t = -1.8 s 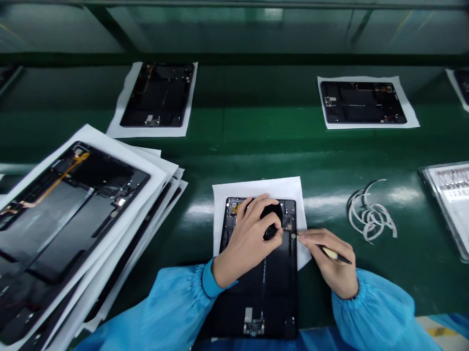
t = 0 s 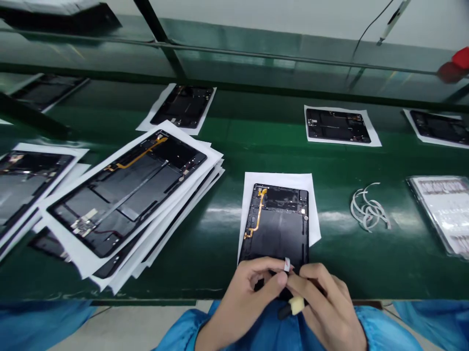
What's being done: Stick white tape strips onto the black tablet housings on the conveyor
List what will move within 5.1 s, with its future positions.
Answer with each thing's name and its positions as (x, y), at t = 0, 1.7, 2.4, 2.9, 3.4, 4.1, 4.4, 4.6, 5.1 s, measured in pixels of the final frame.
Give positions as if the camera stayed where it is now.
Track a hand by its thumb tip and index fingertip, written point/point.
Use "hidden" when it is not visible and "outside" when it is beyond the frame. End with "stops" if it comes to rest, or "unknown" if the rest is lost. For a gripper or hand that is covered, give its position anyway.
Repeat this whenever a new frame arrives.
black tweezers with cream tape wrap: (295, 306) (393, 231) (303, 224) (294, 224) (290, 224) (288, 225) (288, 225) (291, 222) (309, 216)
left hand: (288, 271)/(291, 268) (279, 278)/(298, 276) (284, 333)/(283, 285) (276, 316)/(284, 290) (271, 309)/(282, 292) (267, 306)/(279, 294) (276, 325)/(280, 286) (278, 318)/(282, 261) (265, 222)/(268, 205)
right hand: (307, 294)/(287, 285) (382, 228)/(378, 211) (289, 224)/(289, 226) (290, 220)/(285, 221) (292, 222)/(282, 222) (291, 223)/(281, 222) (292, 224)/(282, 214) (297, 222)/(291, 200) (308, 210)/(305, 201)

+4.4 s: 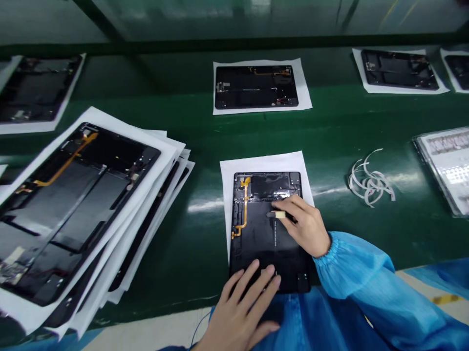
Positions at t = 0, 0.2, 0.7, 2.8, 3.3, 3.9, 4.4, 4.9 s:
black tweezers with cream tape wrap: (280, 214) (283, 211) (303, 202) outside (408, 62) (357, 144) (345, 206) (322, 180)
black tablet housing on white sheet: (269, 231) (271, 232) (269, 231) (198, 82) (210, 74) (159, 64) stops
black tablet housing on white sheet: (256, 87) (256, 87) (256, 87) outside (359, 82) (298, 258) (266, 232) (265, 223)
left hand: (280, 316)/(279, 277) (281, 310)/(278, 254) (252, 218)/(254, 196) (157, 35)/(164, 45) (173, 28)/(176, 35) (229, 249)/(256, 208) (233, 231)/(213, 204) (280, 188)/(285, 177)
right hand: (285, 212)/(272, 203) (291, 209)/(279, 186) (301, 196)/(297, 186) outside unknown

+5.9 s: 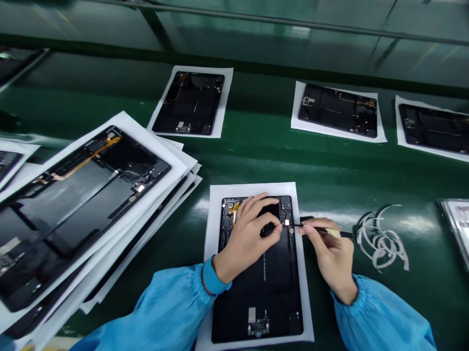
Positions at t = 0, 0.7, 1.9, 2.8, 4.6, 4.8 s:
black tweezers with cream tape wrap: (330, 232) (321, 236) (268, 222) (263, 253) (419, 267) (369, 299)
left hand: (276, 224)/(278, 229) (275, 224)/(278, 227) (243, 264)/(249, 257) (255, 283)/(268, 271) outside (269, 294)/(269, 296)
right hand: (307, 226)/(303, 233) (299, 231)/(297, 232) (270, 228)/(267, 222) (268, 254)/(254, 254) (431, 271)/(413, 242) (353, 282)/(340, 262)

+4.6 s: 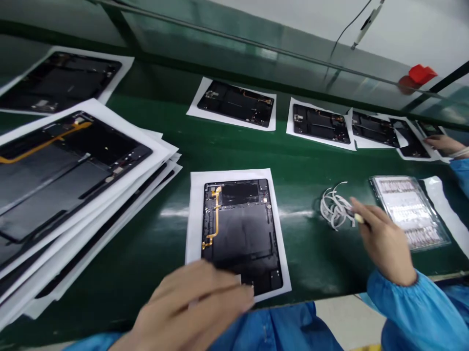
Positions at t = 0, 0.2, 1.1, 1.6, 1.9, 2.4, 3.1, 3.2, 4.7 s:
black tweezers with cream tape wrap: (358, 217) (325, 234) (257, 216) (253, 217) (253, 217) (252, 218) (265, 207) (266, 207) hidden
black tablet housing on white sheet: (240, 237) (240, 237) (243, 234) (243, 235) (243, 235) (243, 234) (242, 234) (242, 233) (237, 224)
black tablet housing on white sheet: (237, 103) (237, 103) (237, 103) (237, 103) (237, 103) (237, 103) (237, 103) (237, 103) (203, 86)
left hand: (235, 283)/(248, 279) (253, 236)/(253, 236) (254, 308)/(259, 284) (254, 308)/(259, 285) (255, 308)/(259, 285) (253, 308)/(259, 285) (253, 277)/(250, 235) (248, 247)/(250, 217) (228, 222)/(237, 208)
right hand: (365, 217)/(354, 201) (315, 227)/(306, 216) (255, 214)/(249, 218) (257, 215)/(247, 218) (258, 215)/(247, 217) (258, 216)/(246, 217) (262, 205)/(264, 188) (263, 203)/(264, 190) (252, 91)/(260, 89)

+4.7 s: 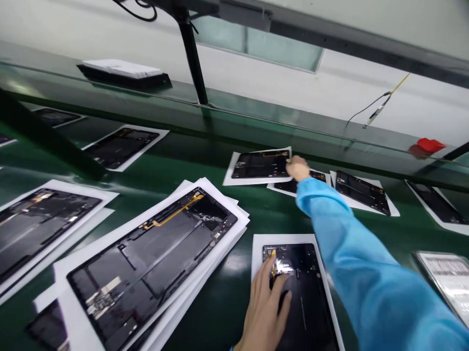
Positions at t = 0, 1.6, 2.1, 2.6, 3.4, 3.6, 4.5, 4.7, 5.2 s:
black tweezers with cream tape wrap: hidden hidden hidden hidden (385, 305) (367, 292) stops
black tablet housing on white sheet: (297, 297) hidden (290, 200) (291, 184) stops
black tablet housing on white sheet: (260, 164) hidden hidden hidden (330, 346) (325, 333) (324, 321) stops

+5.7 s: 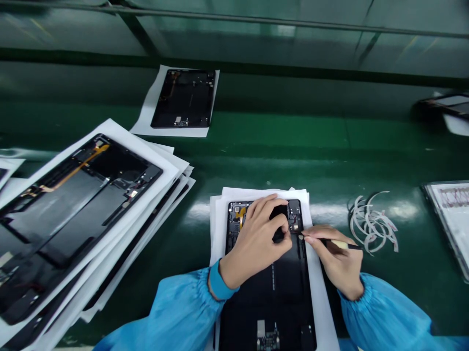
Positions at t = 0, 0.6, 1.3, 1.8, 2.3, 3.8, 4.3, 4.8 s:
black tweezers with cream tape wrap: (337, 244) (333, 241) (365, 235) (273, 225) hidden (302, 253) (405, 241) (307, 294)
black tablet housing on white sheet: (267, 276) (267, 275) (266, 277) (270, 274) (270, 266) (270, 266) (270, 266) (270, 261)
white tape backing strip: hidden hidden hidden hidden hidden (286, 281) (380, 223) hidden
left hand: (282, 231)/(284, 236) (282, 229)/(285, 233) (284, 229)/(288, 229) (254, 285)/(262, 281) (267, 340)/(273, 335) unknown
right hand: (308, 238)/(308, 240) (305, 236)/(304, 237) (346, 230)/(330, 234) (272, 230)/(272, 229) unknown

